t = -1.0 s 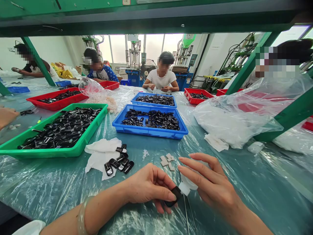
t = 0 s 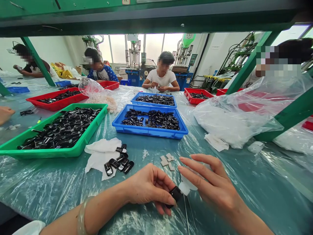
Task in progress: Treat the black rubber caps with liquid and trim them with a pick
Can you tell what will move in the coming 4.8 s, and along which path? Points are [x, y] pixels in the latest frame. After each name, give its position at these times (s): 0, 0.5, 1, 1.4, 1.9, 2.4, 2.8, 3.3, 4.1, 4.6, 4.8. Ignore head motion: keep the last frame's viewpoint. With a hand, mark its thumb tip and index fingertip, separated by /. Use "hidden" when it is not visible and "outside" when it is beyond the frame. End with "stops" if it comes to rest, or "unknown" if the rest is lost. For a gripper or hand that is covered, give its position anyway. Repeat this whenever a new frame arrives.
black rubber cap: [175, 196] [176, 198] [176, 198] [176, 196] [175, 194] [176, 194] [175, 193] [170, 177] [166, 168] [170, 174] [172, 180]
translucent squeeze bottle: [188, 183] [188, 183] [187, 181] [187, 181] [188, 180] [188, 181] [188, 180] [196, 156] stops
left hand: [180, 205]/[178, 197] [181, 207]/[178, 200] [181, 208]/[178, 199] [182, 206]/[179, 198] [181, 204]/[179, 194] [180, 205]/[179, 196] [181, 204]/[178, 195] [176, 188]/[173, 177] [175, 175]/[169, 168] [175, 183]/[172, 175] [175, 187]/[176, 181]
right hand: [195, 177]/[180, 170] [194, 177]/[179, 169] [195, 172]/[180, 168] [197, 169]/[180, 168] [198, 168]/[180, 168] [196, 168]/[180, 168] [197, 169]/[179, 167] [187, 159]/[189, 153] [183, 166]/[180, 166] [175, 169]/[171, 170] [175, 168]/[174, 174]

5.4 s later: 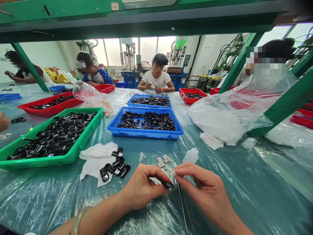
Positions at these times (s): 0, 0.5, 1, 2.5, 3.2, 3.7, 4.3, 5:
black rubber cap: [168, 185] [167, 183] [165, 182] [138, 145] [157, 174] [164, 180] [164, 180] [162, 179]
small grey insert: [174, 172] [169, 177] [167, 176] hidden hidden hidden hidden hidden
tiny white pin: hidden hidden hidden hidden [165, 167] [166, 175] stops
left hand: [171, 190]/[171, 185] [171, 190]/[171, 183] [168, 190]/[170, 186] [142, 148]/[141, 145] [162, 175]/[162, 174] [168, 186]/[168, 182] [168, 185]/[168, 182] [168, 183]/[168, 180]
right hand: [178, 174]/[176, 178] [176, 182]/[166, 181] [172, 179]/[164, 181] [147, 156]/[146, 160] [165, 167]/[165, 171] [170, 175]/[168, 180] [172, 175]/[167, 182] [168, 178]/[161, 175]

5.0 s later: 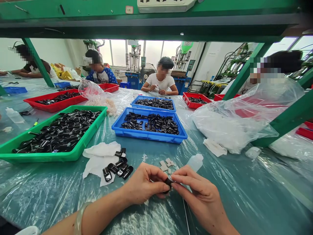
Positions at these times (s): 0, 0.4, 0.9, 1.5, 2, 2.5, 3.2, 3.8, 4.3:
black rubber cap: [168, 183] [167, 184] [166, 176] [97, 126] hidden hidden hidden hidden hidden
black rubber cap: hidden hidden hidden hidden hidden [118, 158] [156, 187] [162, 186] [163, 185]
left hand: [174, 188]/[173, 185] [172, 189]/[172, 187] [169, 179]/[169, 176] [96, 124]/[93, 123] [107, 131]/[106, 128] [119, 158]/[117, 158] [158, 184]/[161, 182] [167, 184]/[165, 183] [170, 179]/[163, 189]
right hand: [174, 183]/[168, 179] [174, 183]/[166, 179] [174, 181]/[170, 171] [170, 187]/[165, 178] [168, 189]/[164, 182] [168, 188]/[163, 185] [162, 196]/[157, 187] [160, 200]/[160, 200] [160, 197]/[163, 203]

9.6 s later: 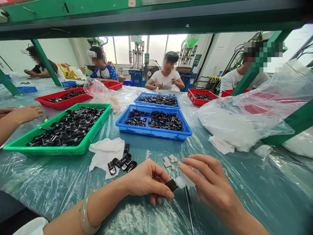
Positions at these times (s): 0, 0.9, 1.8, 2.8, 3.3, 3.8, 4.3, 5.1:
translucent squeeze bottle: [186, 178] [185, 178] [186, 179] [185, 178] [186, 179] [188, 175] [199, 156] [197, 158]
black rubber cap: [171, 186] [173, 188] [174, 189] [174, 191] [173, 190] [173, 187] [168, 171] [165, 166]
left hand: [176, 198]/[175, 194] [178, 201]/[175, 198] [178, 202]/[175, 199] [178, 204]/[176, 201] [176, 201]/[175, 198] [176, 201]/[176, 194] [175, 180]/[175, 174] [167, 158]/[170, 169]
right hand: [195, 171]/[180, 168] [194, 171]/[179, 167] [200, 169]/[180, 167] [198, 169]/[180, 166] [200, 170]/[181, 169] [197, 168]/[180, 163] [189, 157]/[192, 154] [179, 169]/[168, 167]

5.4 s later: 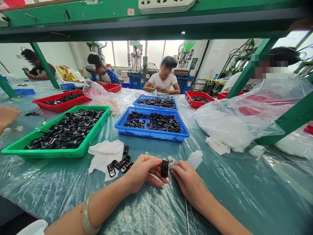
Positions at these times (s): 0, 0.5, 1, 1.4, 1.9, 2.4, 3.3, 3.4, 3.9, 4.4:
black rubber cap: [165, 168] [169, 179] [168, 179] [168, 178] [162, 163] [143, 147] [158, 167] [161, 170] [168, 180] [169, 184]
small grey insert: [171, 166] [180, 169] [170, 176] [170, 175] hidden hidden hidden hidden hidden hidden
tiny white pin: hidden hidden hidden hidden hidden hidden [165, 167] [168, 165] [172, 169] [171, 173]
left hand: [165, 159]/[170, 171] [175, 186]/[174, 180] [172, 185]/[177, 181] [171, 184]/[175, 185] [166, 167]/[167, 168] [147, 142]/[148, 147] [163, 162]/[163, 168] [165, 166]/[166, 172] [170, 175]/[172, 183] [173, 180]/[172, 187]
right hand: [175, 169]/[170, 173] [182, 172]/[181, 173] [179, 180]/[168, 180] [177, 179]/[166, 179] [174, 178]/[168, 165] [157, 162]/[152, 164] [170, 165]/[169, 168] [172, 166]/[170, 169] [175, 170]/[173, 172] [175, 171]/[172, 176]

